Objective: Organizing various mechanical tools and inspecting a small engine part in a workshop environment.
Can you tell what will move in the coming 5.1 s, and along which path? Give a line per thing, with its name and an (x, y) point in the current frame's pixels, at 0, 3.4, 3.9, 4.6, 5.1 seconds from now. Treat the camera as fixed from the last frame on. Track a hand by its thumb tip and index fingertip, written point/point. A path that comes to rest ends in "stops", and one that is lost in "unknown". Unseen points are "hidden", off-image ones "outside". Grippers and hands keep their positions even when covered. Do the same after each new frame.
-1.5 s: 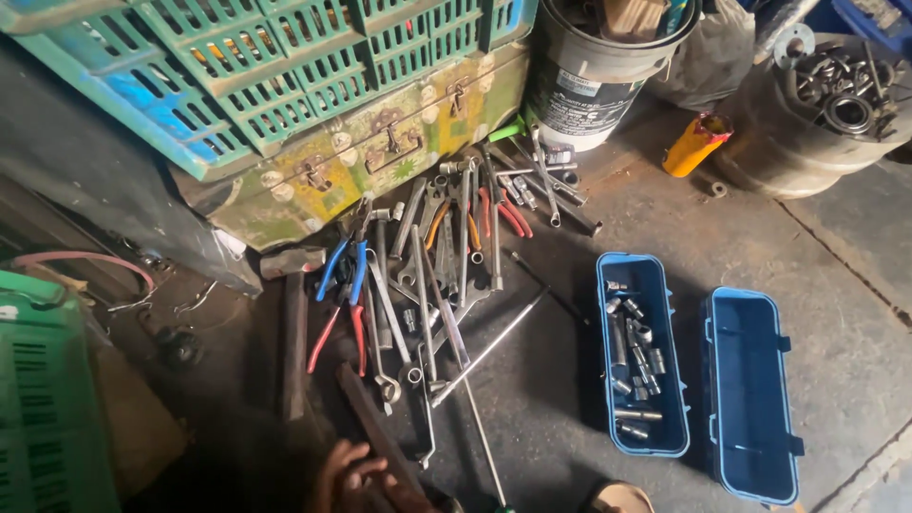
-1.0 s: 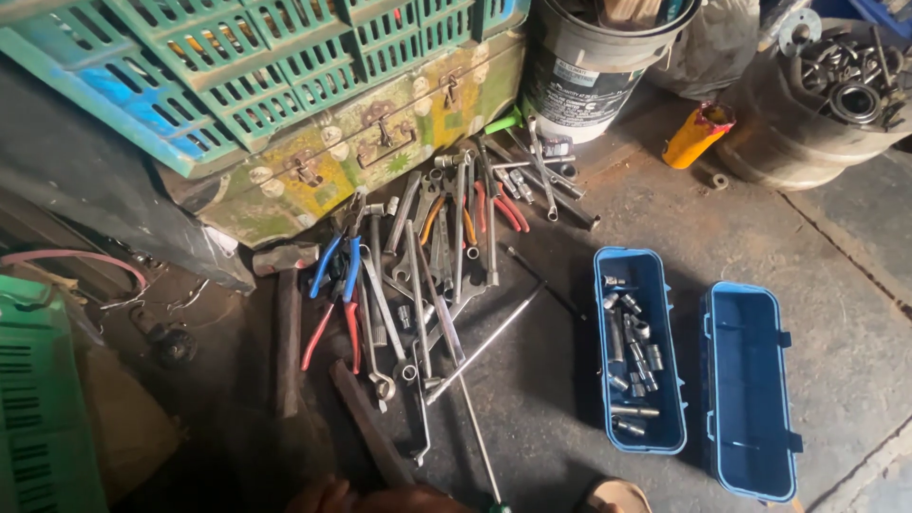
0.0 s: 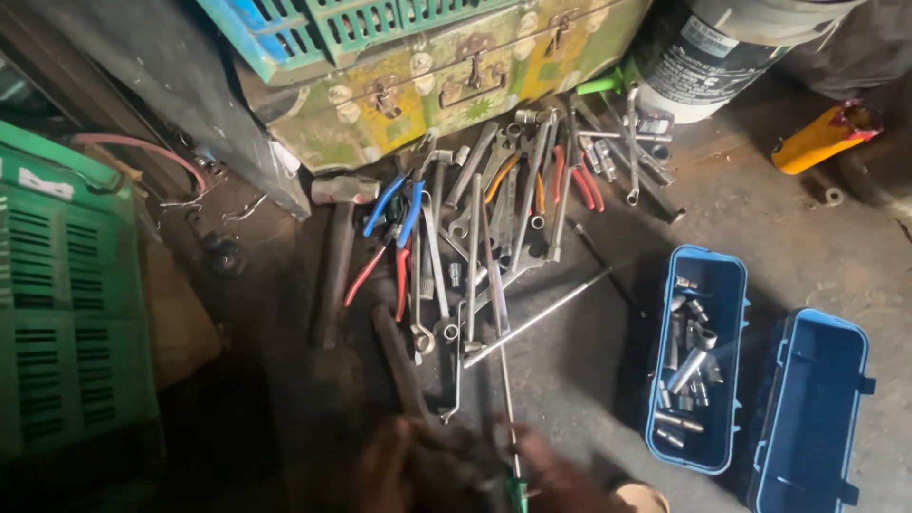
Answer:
dirty grey rag: (456, 470) (486, 480) (491, 480) (497, 479) (485, 481)
offset ring spanner: hidden (445, 273) (445, 273) (439, 257) (382, 305)
left hand: (396, 427)/(422, 429) (491, 375)/(473, 336) (491, 380)/(473, 339) (491, 324)/(482, 283) (433, 338)/(412, 301)
right hand: (531, 432)/(526, 391) (491, 486)/(477, 471) (480, 482)/(469, 467) (492, 488)/(478, 470) (492, 488)/(476, 464)

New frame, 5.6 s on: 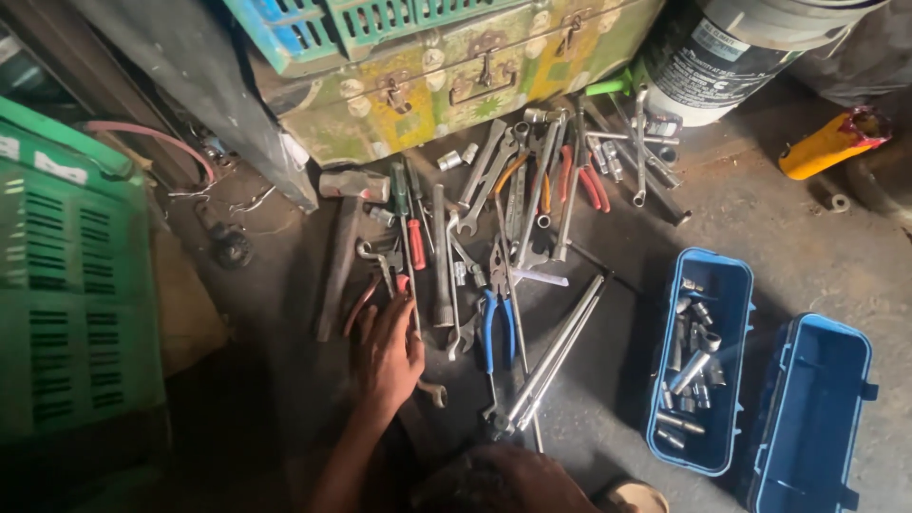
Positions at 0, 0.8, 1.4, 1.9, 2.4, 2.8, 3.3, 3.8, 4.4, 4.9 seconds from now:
dirty grey rag: (467, 482) (463, 488) (503, 485) (548, 494) (605, 507) outside (538, 462) (576, 446) (647, 407) (649, 398)
offset ring spanner: (390, 292) (394, 294) (387, 262) hidden hidden hidden hidden hidden hidden hidden
left hand: (414, 333)/(409, 297) (413, 343)/(409, 304) (416, 317)/(416, 299) (432, 285)/(424, 249) (417, 283)/(418, 248) (412, 284)/(415, 254) (417, 274)/(418, 252) (413, 294)/(420, 267) (415, 287)/(417, 264) (398, 298)/(402, 274)
right hand: (488, 495)/(478, 453) (491, 503)/(475, 453) (513, 490)/(506, 463) unknown

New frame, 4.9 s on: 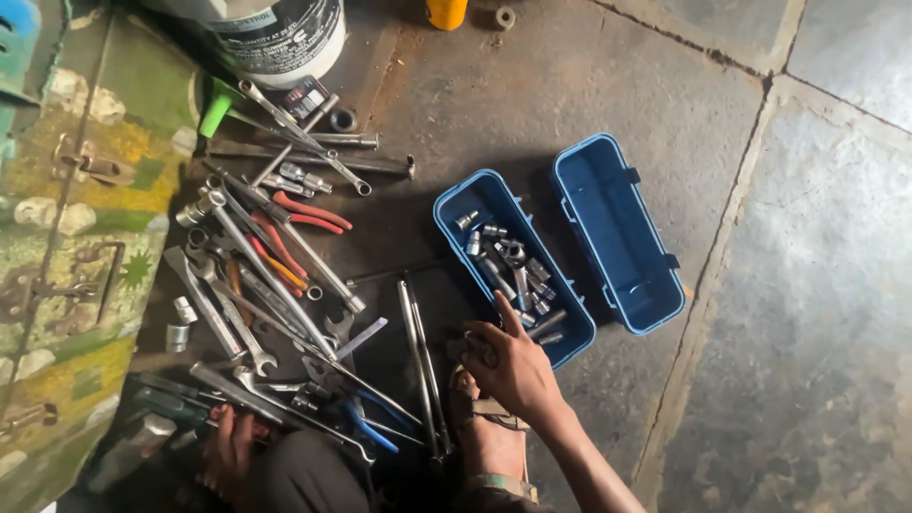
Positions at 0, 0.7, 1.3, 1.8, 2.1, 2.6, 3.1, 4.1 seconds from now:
dirty grey rag: (473, 349) (467, 340) (454, 345) (446, 344) (431, 382) (443, 398) (441, 407) (456, 405)
left hand: (264, 433)/(246, 414) (249, 433)/(232, 411) (257, 433)/(239, 404) (258, 429)/(240, 410) (248, 428)/(224, 405) (256, 419)/(225, 403) (257, 416)/(226, 398) (264, 411)/(234, 393)
right hand: (467, 360)/(467, 323) (458, 350)/(472, 296) (445, 348)/(454, 299) (438, 355)/(445, 313) (433, 389)/(423, 351) (439, 404)/(436, 374) (434, 405)/(429, 383) (448, 405)/(444, 383)

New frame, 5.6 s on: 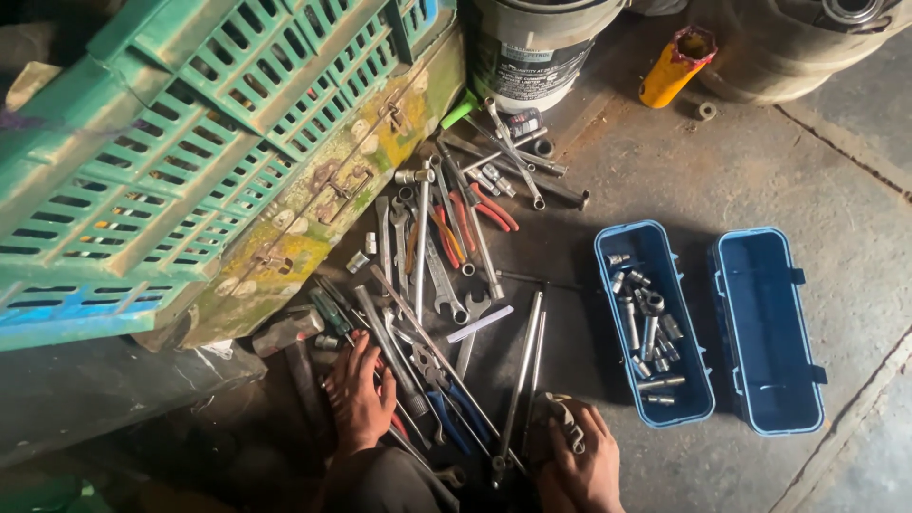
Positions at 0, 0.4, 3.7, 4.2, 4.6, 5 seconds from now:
dirty grey rag: (557, 426) (557, 425) hidden hidden hidden outside

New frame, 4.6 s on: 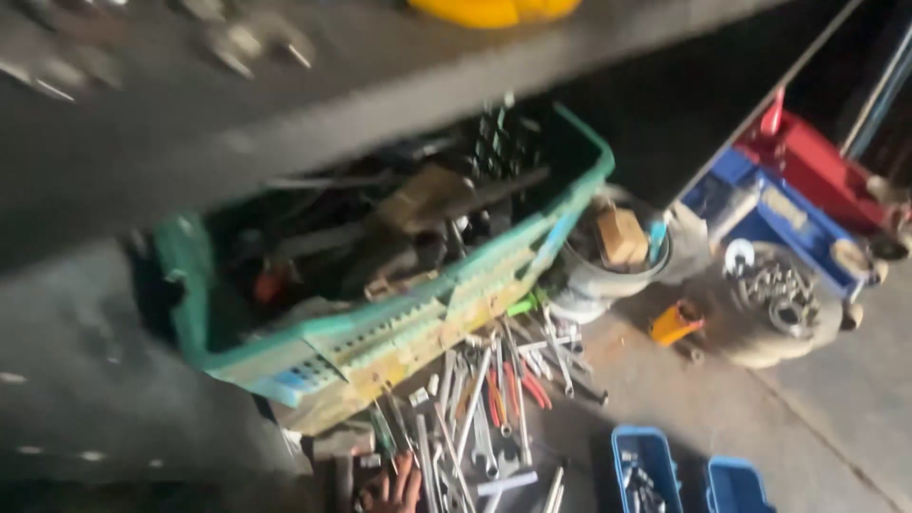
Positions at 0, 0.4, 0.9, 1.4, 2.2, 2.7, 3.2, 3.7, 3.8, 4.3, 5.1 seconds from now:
dirty grey rag: hidden outside outside outside (588, 481) (594, 506) outside outside (561, 510) outside outside
large black deep socket: hidden outside outside hidden hidden (574, 477) (513, 463) (532, 474) (529, 472) (527, 472) (543, 478)
left hand: (420, 475)/(415, 458) outside/(433, 456) outside/(580, 481) outside (556, 452)/(571, 445) (591, 483)/(572, 440) (490, 419)/(516, 439) (497, 425)/(532, 442) (500, 425)/(534, 445) (512, 422)/(529, 438) (521, 427)/(539, 436)

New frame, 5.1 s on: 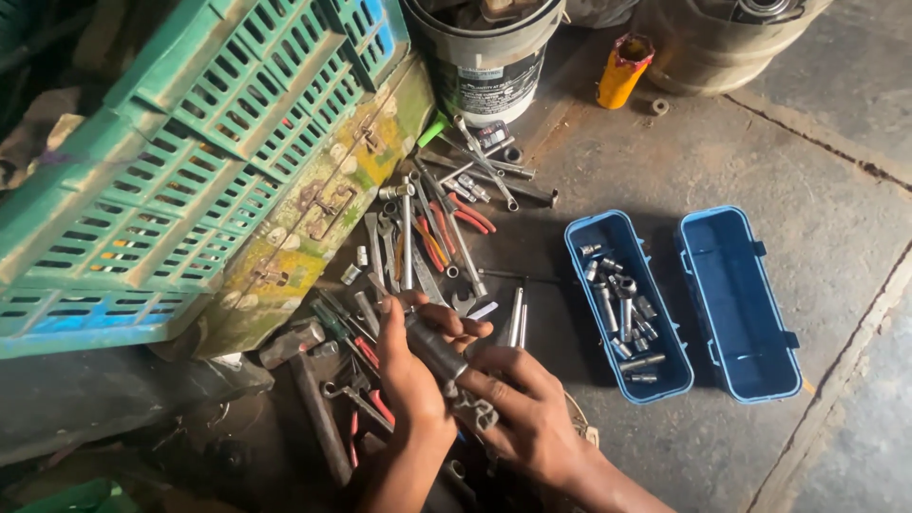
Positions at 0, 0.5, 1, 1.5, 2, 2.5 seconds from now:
dirty grey rag: (477, 416) (489, 457) (503, 427) (501, 341) (521, 339) (574, 340)
large black deep socket: (435, 349) (432, 336) (468, 349) (481, 323) (489, 347) (487, 360)
left hand: (384, 302)/(420, 302) (456, 353)/(462, 339) (453, 291)/(457, 308) (454, 323)/(471, 264) (485, 316)/(502, 311) (523, 381)/(529, 368)
right hand: (468, 412)/(464, 369) (497, 411)/(472, 416) (491, 410)/(484, 376) (482, 389)/(477, 339) (532, 364)/(527, 307) (613, 325)/(577, 305)

